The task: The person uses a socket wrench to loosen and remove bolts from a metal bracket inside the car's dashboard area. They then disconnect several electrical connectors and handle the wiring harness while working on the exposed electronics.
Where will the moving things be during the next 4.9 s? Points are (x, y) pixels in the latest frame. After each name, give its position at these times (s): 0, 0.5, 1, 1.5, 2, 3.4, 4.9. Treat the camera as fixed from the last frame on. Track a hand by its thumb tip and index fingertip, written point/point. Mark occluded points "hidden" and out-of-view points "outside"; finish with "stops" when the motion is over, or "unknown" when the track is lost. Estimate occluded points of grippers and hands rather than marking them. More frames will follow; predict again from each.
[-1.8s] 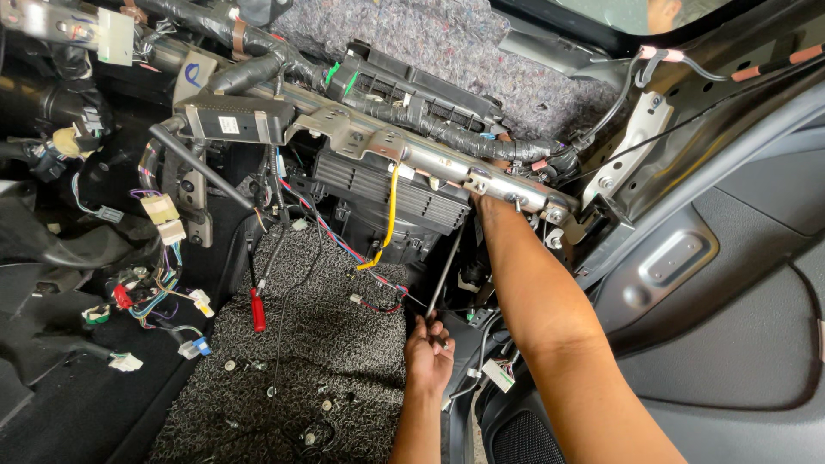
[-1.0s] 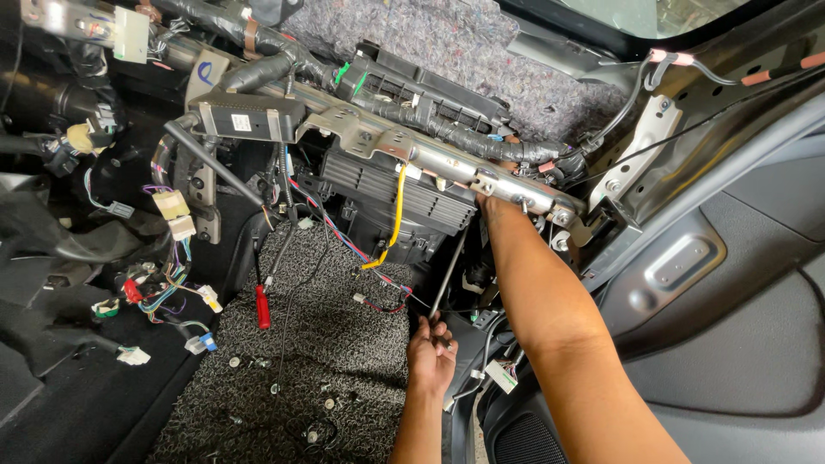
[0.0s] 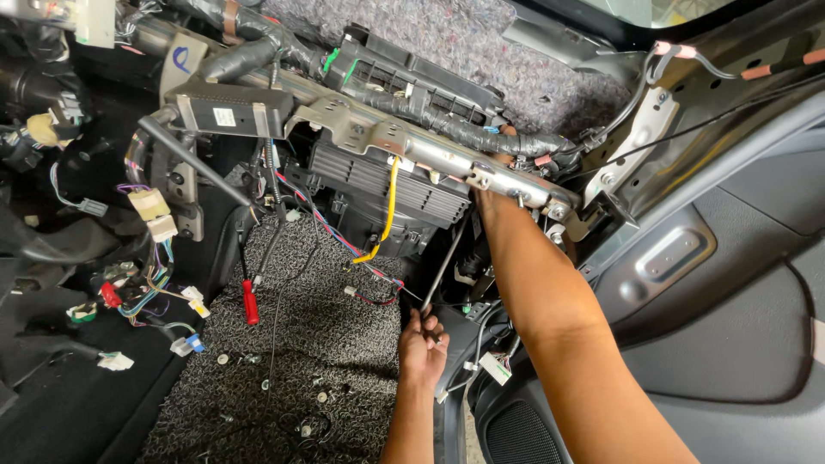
metal T-handle socket wrench: (442, 268) (443, 270) (447, 249) stops
left hand: (410, 298)/(431, 294) (409, 293)/(428, 288) (414, 278)/(435, 276) (425, 269)/(433, 270) (432, 263)/(438, 257) (435, 254)/(440, 255) (431, 252)/(440, 254)
right hand: (474, 139)/(482, 135) (470, 204)/(477, 200) (444, 214)/(443, 214) (457, 212)/(459, 205) (462, 214)/(459, 204) (455, 220)/(462, 206) (450, 222)/(458, 219)

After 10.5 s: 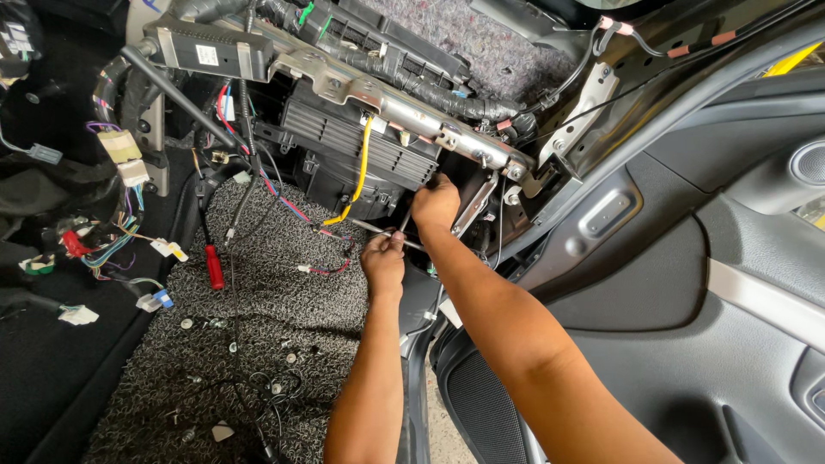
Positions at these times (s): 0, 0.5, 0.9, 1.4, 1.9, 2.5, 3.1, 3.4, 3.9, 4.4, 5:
metal T-handle socket wrench: (407, 217) (408, 217) (405, 216) (408, 217) (409, 218) (405, 220) (408, 217) (409, 215) (408, 214) (402, 254) (412, 366)
left hand: (403, 212)/(402, 216) (399, 212)/(403, 214) (391, 218)/(400, 218) (405, 213)/(406, 221) (406, 213)/(404, 216) (391, 212)/(410, 219) (397, 210)/(418, 220) (402, 206)/(412, 216) (405, 206)/(414, 222) (350, 289)/(356, 306) (302, 314)/(288, 313)
right hand: (423, 183)/(427, 176) (423, 185)/(427, 176) (421, 185)/(429, 174) (425, 185)/(430, 173) (425, 188)/(427, 178) (428, 185)/(430, 170) (433, 186)/(438, 166) (435, 183)/(437, 165) (434, 183)/(434, 173) (392, 264)/(393, 258) (386, 366)/(387, 358)

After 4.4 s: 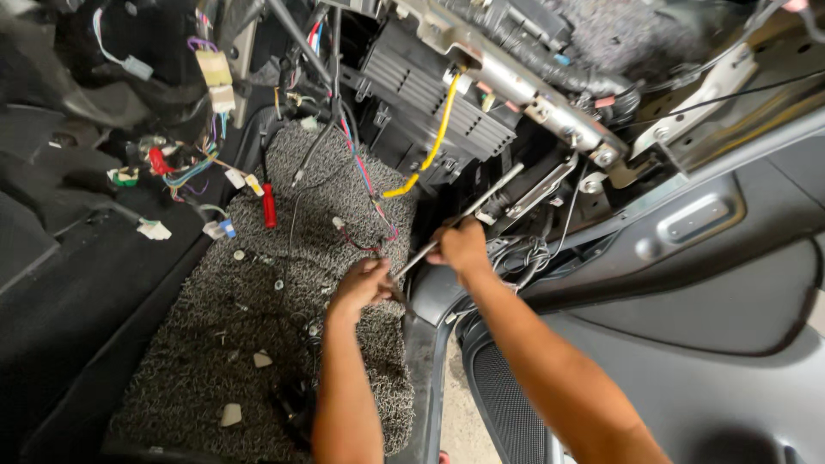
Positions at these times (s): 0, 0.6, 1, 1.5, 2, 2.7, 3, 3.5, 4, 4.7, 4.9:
metal T-handle socket wrench: (454, 224) (453, 338) (312, 335) stops
left hand: (396, 250)/(398, 268) (345, 265)/(331, 262) (264, 248)/(244, 246) (261, 253)/(249, 251) (218, 262)/(217, 260) (270, 273)/(266, 255) (266, 264)/(268, 259) (293, 246)/(292, 241) (302, 230)/(289, 212) (282, 188)/(262, 176) (291, 198)/(267, 173)
right hand: (439, 232)/(441, 227) (422, 331)/(424, 324) (324, 290)/(323, 282) (320, 248)/(322, 232) (322, 264)/(322, 240) (341, 267)/(324, 258) (343, 267)/(320, 259) (329, 273)/(321, 258) (309, 235)/(299, 216) (297, 116)/(288, 125) (300, 95)/(292, 103)

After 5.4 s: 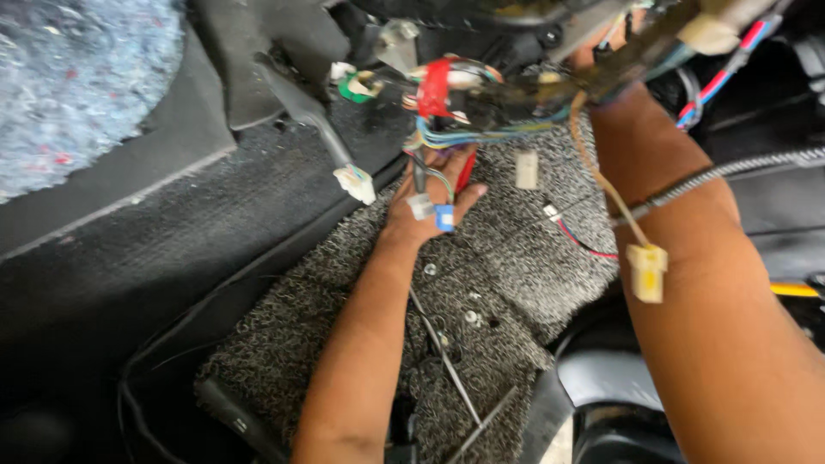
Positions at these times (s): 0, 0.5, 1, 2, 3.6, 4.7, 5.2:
left hand: (497, 185)/(481, 122) (483, 191)/(475, 134) (483, 193)/(478, 133) (482, 188)/(474, 132) (472, 181)/(466, 132) stops
right hand: outside outside (599, 9)/(610, 0) (510, 76)/(522, 60) unknown

